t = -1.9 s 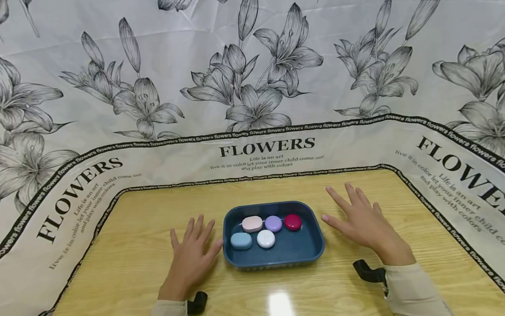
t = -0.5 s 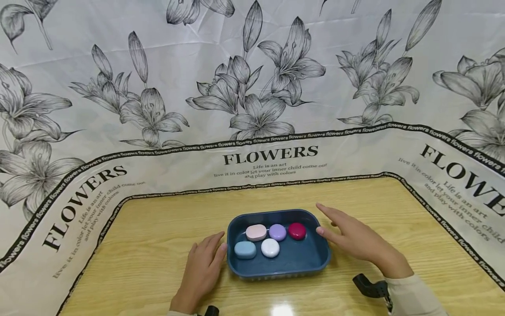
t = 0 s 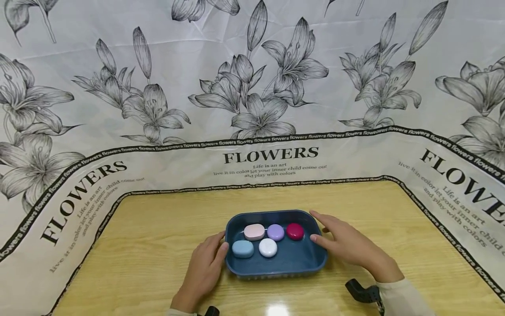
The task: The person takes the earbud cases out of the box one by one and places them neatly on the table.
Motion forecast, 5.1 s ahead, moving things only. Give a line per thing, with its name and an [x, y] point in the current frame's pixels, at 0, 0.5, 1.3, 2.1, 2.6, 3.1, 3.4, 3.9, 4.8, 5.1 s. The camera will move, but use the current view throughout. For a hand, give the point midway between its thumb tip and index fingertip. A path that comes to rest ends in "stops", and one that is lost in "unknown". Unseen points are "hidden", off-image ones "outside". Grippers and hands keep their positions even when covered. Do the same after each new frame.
right hand: [317, 222] [314, 223] [313, 222] [307, 217] [299, 217] [292, 218] [291, 223] [291, 226] [295, 233] [295, 234]

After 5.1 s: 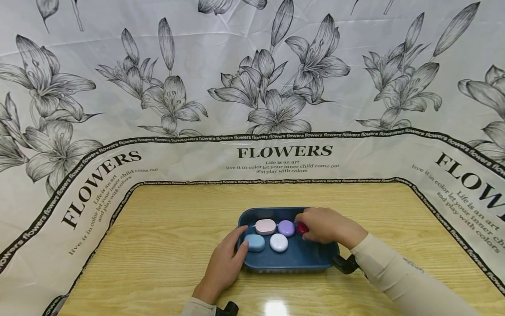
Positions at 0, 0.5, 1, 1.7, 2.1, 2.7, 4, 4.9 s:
magenta round earbud case: [303, 228] [303, 229] [303, 232] [304, 236] [304, 237] [302, 235] [300, 225] [313, 219]
right hand: [307, 231] [308, 229] [309, 233] [312, 237] [312, 238] [308, 237] [303, 227] [313, 219]

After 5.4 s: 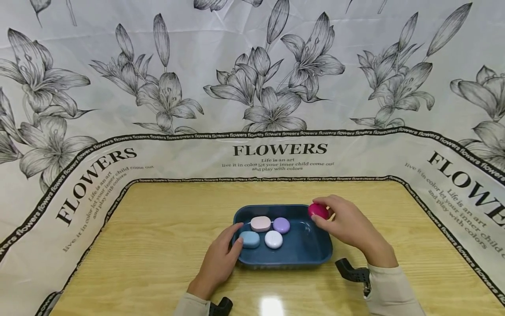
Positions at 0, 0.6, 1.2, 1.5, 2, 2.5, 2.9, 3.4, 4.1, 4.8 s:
magenta round earbud case: [318, 212] [333, 208] [340, 206] [350, 205] [359, 207] [362, 208] [366, 209] [366, 216] [368, 217] [368, 219]
right hand: [320, 210] [334, 206] [342, 204] [351, 202] [359, 203] [362, 203] [366, 206] [366, 213] [370, 215] [370, 217]

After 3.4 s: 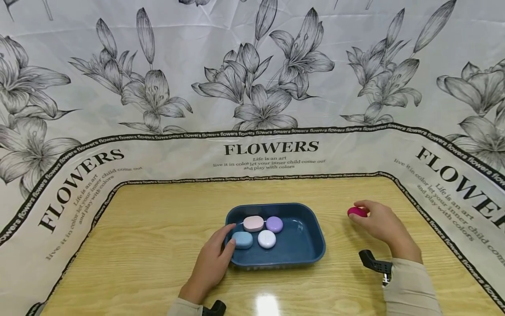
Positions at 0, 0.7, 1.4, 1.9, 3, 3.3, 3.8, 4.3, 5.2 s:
right hand: [357, 209] [362, 211] [362, 213] [362, 214] [361, 212] [359, 210] [360, 208] [355, 198] [306, 200]

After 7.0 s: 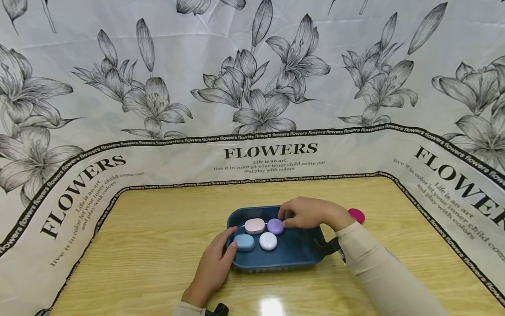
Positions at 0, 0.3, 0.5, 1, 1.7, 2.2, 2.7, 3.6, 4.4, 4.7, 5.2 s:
right hand: [289, 221] [285, 220] [283, 220] [281, 221] [280, 230] stops

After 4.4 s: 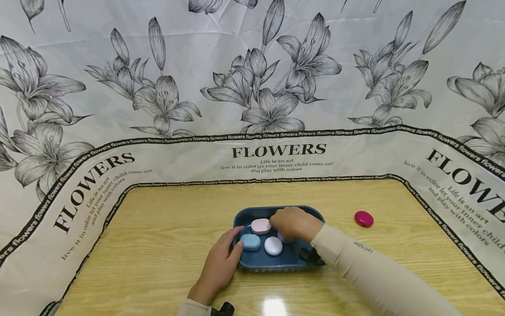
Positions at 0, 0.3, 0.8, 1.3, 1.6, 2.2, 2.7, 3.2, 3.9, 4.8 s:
purple round earbud case: [281, 236] [281, 236] [282, 236] [289, 230] [292, 223] [301, 218] [307, 217] [314, 218] [327, 211] [337, 209]
right hand: [288, 232] [288, 230] [291, 232] [294, 227] [297, 220] [304, 213] [310, 212] [320, 212] [335, 207] [347, 204]

